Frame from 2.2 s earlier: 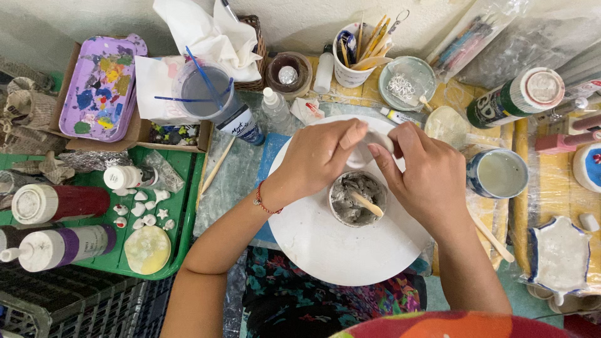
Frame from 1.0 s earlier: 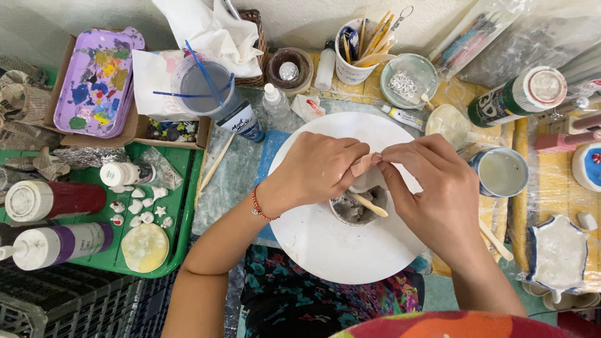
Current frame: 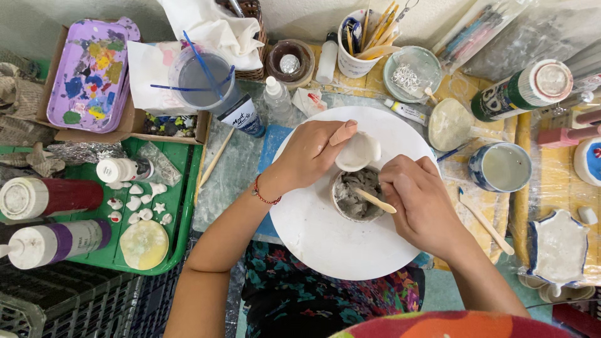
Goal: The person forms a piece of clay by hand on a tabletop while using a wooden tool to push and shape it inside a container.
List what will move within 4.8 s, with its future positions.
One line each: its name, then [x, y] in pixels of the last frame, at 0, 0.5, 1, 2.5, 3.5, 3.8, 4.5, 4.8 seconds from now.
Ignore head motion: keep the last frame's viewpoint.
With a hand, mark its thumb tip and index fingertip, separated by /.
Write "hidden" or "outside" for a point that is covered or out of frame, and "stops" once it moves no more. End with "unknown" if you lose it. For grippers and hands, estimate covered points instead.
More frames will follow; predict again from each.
small white clay dish: [357, 151] [356, 147] [354, 145] [324, 155] [333, 141] [333, 142] [351, 192] [367, 187]
flat wooden sculpting tool: [375, 200] [375, 200] [375, 200] [370, 198] [376, 156] [376, 147] [374, 152] [374, 152]
small white clay handle piece: [377, 150] [377, 142] [375, 140] [339, 141] [329, 122] [331, 123] [369, 178] [385, 183]
left hand: [354, 126]/[336, 146] [350, 123]/[330, 144] [346, 121]/[330, 148] [305, 146]/[322, 141] [312, 149]/[327, 135] [311, 147]/[327, 132] [333, 186]/[349, 179] [366, 193]/[350, 192]
right hand: [385, 189]/[385, 185] [382, 195]/[383, 192] [372, 192]/[395, 200] [372, 215]/[388, 200] [377, 152]/[376, 150] [376, 143]/[371, 145] [355, 203]/[366, 199] [369, 195]/[370, 170]

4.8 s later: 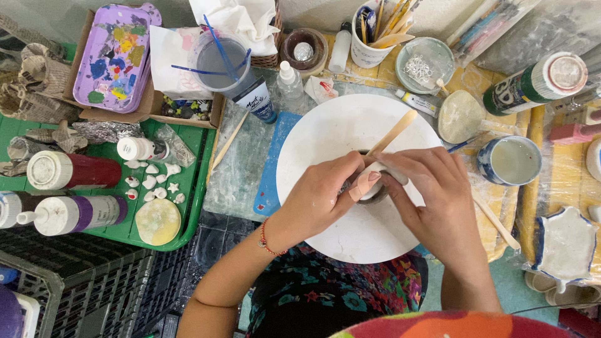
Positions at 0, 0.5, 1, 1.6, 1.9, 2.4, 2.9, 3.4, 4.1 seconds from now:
small white clay dish: [380, 174] [396, 171] [401, 171] [367, 200] [358, 199] [343, 182] [332, 182] stops
small white clay handle piece: [399, 170] [425, 180] [427, 178] hidden hidden hidden hidden hidden hidden
left hand: [379, 180]/[362, 178] [350, 173]/[358, 143] [351, 170]/[333, 103] [362, 190]/[367, 169] [366, 181]/[362, 167] [342, 162]/[341, 152] [331, 162]/[330, 155] [328, 160]/[328, 158] [328, 160]/[327, 160]
right hand: [381, 181]/[384, 155] [404, 177]/[433, 163] [409, 174]/[436, 161] [376, 191]/[389, 184] [368, 186]/[379, 183] [370, 179]/[380, 176] [371, 170]/[384, 165] [377, 179]/[388, 176] [378, 184]/[388, 179]

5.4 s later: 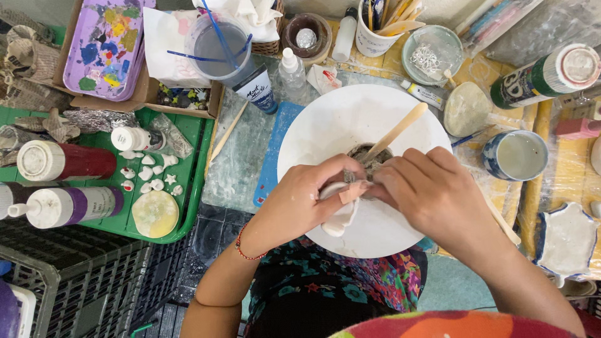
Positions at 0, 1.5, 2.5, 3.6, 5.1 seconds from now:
right hand: [375, 193]/[387, 180] [388, 186]/[401, 177] [381, 187]/[394, 181] [377, 191]/[388, 177] [388, 181]/[392, 171]

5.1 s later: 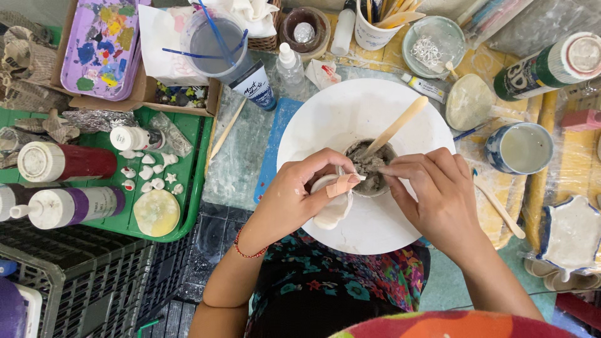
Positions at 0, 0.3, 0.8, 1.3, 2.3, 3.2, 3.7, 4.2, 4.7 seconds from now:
small white clay dish: [332, 202] [332, 201] [335, 201] [332, 201] [331, 199] [335, 191] [338, 188] [315, 151] [313, 150]
small white clay handle piece: [361, 177] [361, 177] [364, 177] [362, 177] [361, 174] [364, 168] [367, 167] [383, 167] [379, 167]
left hand: [355, 185]/[350, 176] [355, 184]/[352, 174] [360, 185]/[352, 176] [358, 185]/[351, 175] [354, 182]/[351, 173] [358, 174]/[353, 168] [362, 172]/[354, 168] [326, 132]/[321, 122] [369, 167]/[347, 163]
right hand: [389, 178]/[392, 167] [384, 185]/[389, 175] [385, 180]/[387, 171] [377, 176]/[380, 170] [373, 184]/[382, 176] [383, 179]/[389, 175] [378, 185]/[388, 154] [385, 173]/[390, 161] [383, 173]/[392, 167]

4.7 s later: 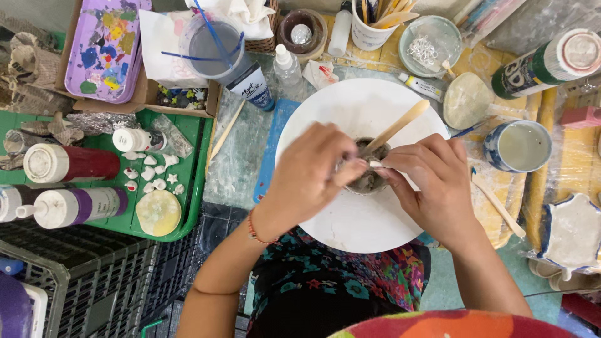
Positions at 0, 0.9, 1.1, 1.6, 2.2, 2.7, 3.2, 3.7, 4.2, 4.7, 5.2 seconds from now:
small white clay handle piece: [377, 164] [392, 183] [401, 190] hidden hidden hidden hidden hidden hidden [390, 185] hidden
left hand: [366, 164]/[344, 160] [377, 156]/[380, 152] [372, 149]/[358, 165] [373, 149]/[361, 166] [370, 146]/[369, 159] [369, 143]/[364, 157] [368, 144]/[359, 161] [365, 141]/[354, 161] [376, 151]/[364, 165] [386, 165]/[371, 176] [386, 165]/[384, 167]
right hand: [381, 171]/[389, 164] [373, 180]/[376, 170] [383, 177]/[391, 175] [372, 171]/[382, 171] [363, 173]/[379, 176] [366, 172]/[378, 171] [374, 175]/[378, 172] [364, 180]/[380, 168] [369, 178]/[375, 164] [378, 177]/[381, 172] [378, 174]/[384, 173]

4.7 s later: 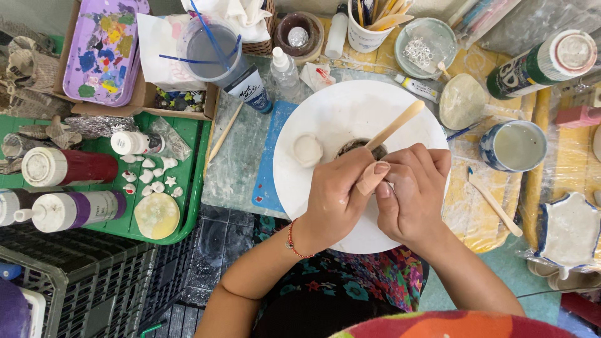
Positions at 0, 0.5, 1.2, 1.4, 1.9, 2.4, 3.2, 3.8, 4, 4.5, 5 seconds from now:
left hand: [386, 164]/[370, 176] [386, 164]/[384, 166] [367, 151]/[363, 160] [367, 152]/[359, 161] [370, 153]/[360, 163] [382, 143]/[369, 158] [382, 151]/[384, 168] [381, 157]/[378, 168] [384, 155]/[383, 162] [376, 146]/[364, 163] [377, 149]/[368, 166]
right hand: [377, 177]/[381, 172] [378, 174]/[383, 173] [375, 182]/[379, 179] [372, 181]/[382, 182] [374, 184]/[379, 172] [377, 167]/[380, 157] [373, 173]/[378, 178] [381, 172]/[377, 178] [382, 168]/[376, 171] [379, 169]/[384, 174] [375, 166]/[383, 177]

